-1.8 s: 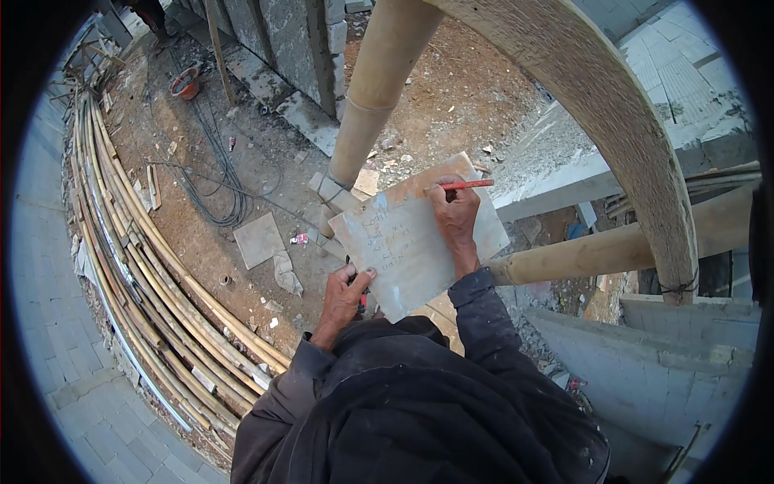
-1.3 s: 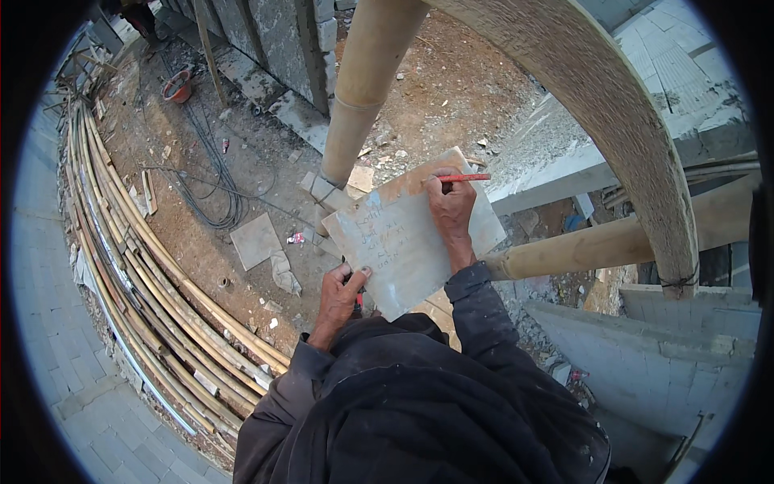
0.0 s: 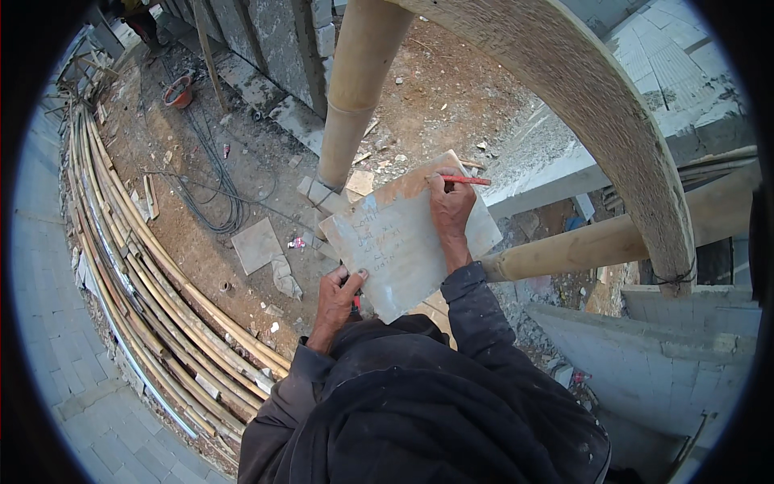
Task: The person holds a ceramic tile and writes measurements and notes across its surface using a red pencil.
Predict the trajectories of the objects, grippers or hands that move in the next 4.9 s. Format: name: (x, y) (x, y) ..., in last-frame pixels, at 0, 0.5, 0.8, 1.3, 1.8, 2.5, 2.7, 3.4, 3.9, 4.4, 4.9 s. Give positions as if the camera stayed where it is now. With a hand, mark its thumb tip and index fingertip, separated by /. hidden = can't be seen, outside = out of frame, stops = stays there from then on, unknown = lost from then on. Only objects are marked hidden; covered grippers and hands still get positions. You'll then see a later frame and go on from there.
red pencil: (460, 179) (463, 178) (467, 179) (467, 177) (472, 257) (421, 267) (440, 252) stops
right hand: (437, 177)/(436, 175) (440, 176)/(440, 173) (446, 174)/(446, 171) (444, 174)/(444, 173) (453, 244)/(447, 242) (397, 264)/(398, 258) (415, 247)/(417, 243) (412, 257)/(413, 254) (414, 254)/(413, 249) stops

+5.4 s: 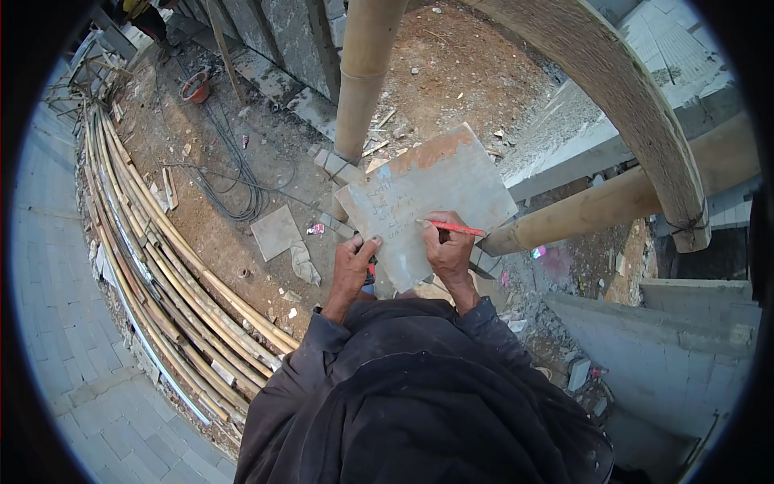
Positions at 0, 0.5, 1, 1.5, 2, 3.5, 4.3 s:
red pencil: (452, 226) (448, 228) (450, 222) (452, 222) (453, 226) (469, 224) (462, 221)
right hand: (427, 223)/(428, 220) (427, 226)/(426, 222) (432, 223)/(432, 221) (431, 222)/(431, 219) (431, 223)/(431, 220) (440, 217)/(439, 213) (445, 213)/(440, 206)

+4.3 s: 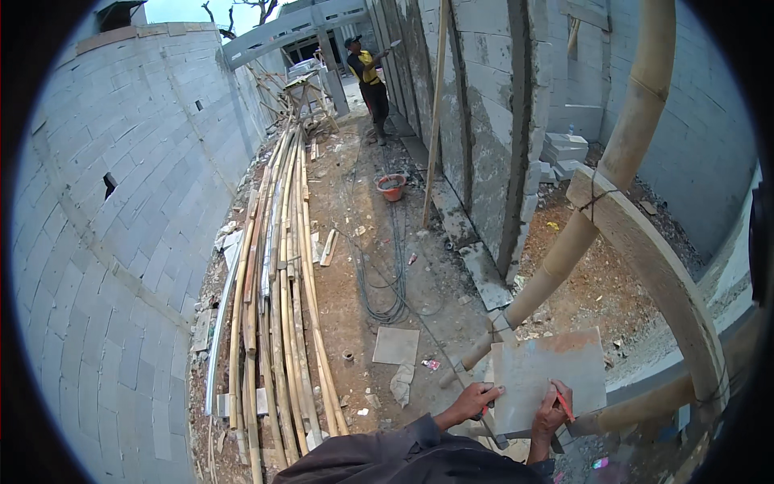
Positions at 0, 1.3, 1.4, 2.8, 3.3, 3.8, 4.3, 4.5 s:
grey ceramic tile with rust stain and writing: (548, 379) (552, 377) (552, 375) (554, 365) stops
red pencil: (562, 402) (565, 400) (564, 400) (556, 398) (548, 396) stops
left hand: (501, 388)/(493, 404) (511, 393)/(505, 401) (510, 393)/(505, 400) (512, 398)/(513, 401) (513, 397)/(513, 401) (513, 400)/(510, 404) stops
right hand: (553, 392)/(552, 385) (555, 388)/(553, 383) (554, 387)/(553, 382) (540, 390)/(541, 386) (532, 388)/(532, 386) stops

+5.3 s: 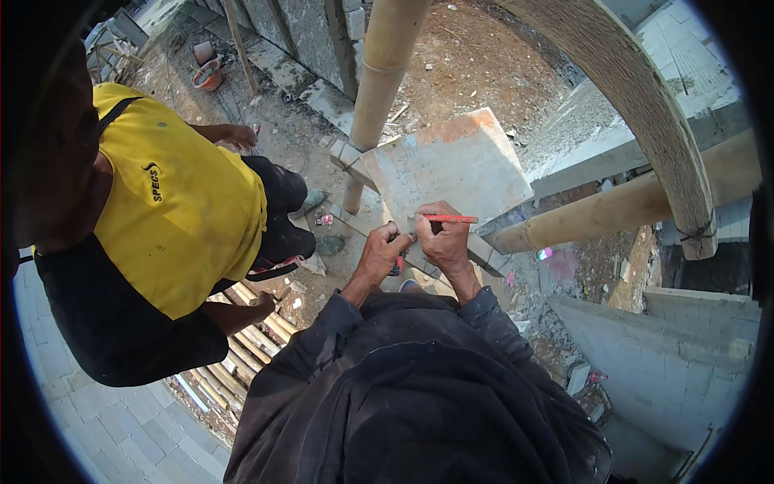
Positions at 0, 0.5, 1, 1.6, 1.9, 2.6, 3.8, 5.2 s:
grey ceramic tile with rust stain and writing: (444, 178) (444, 181) (443, 182) (443, 182) (443, 183) (446, 181) (447, 181) (419, 204)
red pencil: (445, 218) (452, 215) (452, 213) (457, 213) (458, 212) (462, 210) (482, 210) (499, 199)
red and black tape measure: (397, 265) (396, 264) (397, 263) (396, 262) (396, 263) (396, 262) (397, 261) (370, 293)
left hand: (413, 237)/(410, 244) (413, 234)/(413, 239) (413, 235)/(413, 238) (412, 235)/(412, 238) (412, 236)/(415, 236) (412, 234)/(413, 236) (412, 234)/(413, 237) (384, 266)/(390, 266)
right hand: (422, 217)/(421, 215) (429, 213)/(429, 210) (429, 211)/(429, 210) (433, 210)/(433, 206) (435, 210)/(436, 208) (437, 206)/(438, 204) (455, 201)/(451, 198) (478, 190)/(476, 186)

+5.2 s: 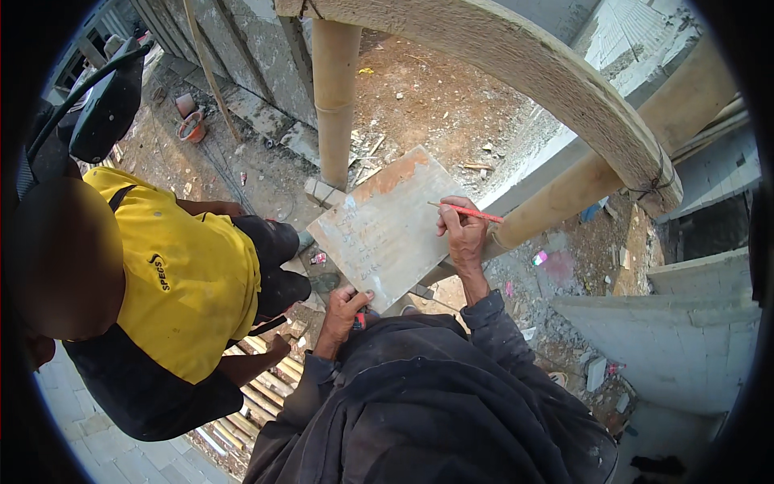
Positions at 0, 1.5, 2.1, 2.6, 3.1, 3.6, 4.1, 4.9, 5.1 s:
red pencil: (467, 212) (440, 191) (445, 188) (449, 187) (463, 188) stops
right hand: (445, 206)/(443, 203) (419, 194)/(420, 193) (423, 191)/(423, 189) (427, 187)/(427, 186) (437, 186)/(437, 185) (433, 183)/(433, 182) (435, 184)/(434, 182) stops

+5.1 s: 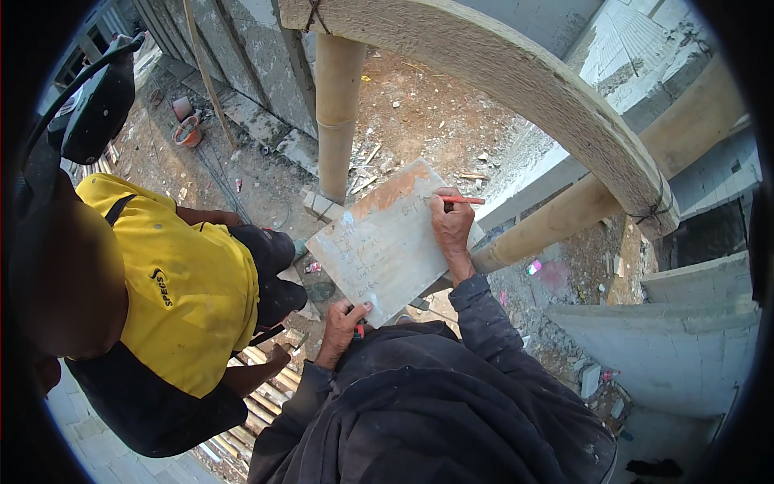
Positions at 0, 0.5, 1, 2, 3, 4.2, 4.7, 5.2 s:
red pencil: (456, 200) (463, 190) (452, 195) (455, 195) (462, 191) (469, 189) (460, 253) (471, 237)
right hand: (438, 197)/(436, 196) (441, 190)/(439, 190) (431, 195)/(431, 195) (434, 194)/(435, 193) (442, 189)/(441, 189) (449, 187)/(449, 185) (438, 245)/(437, 243) (446, 235)/(445, 232)

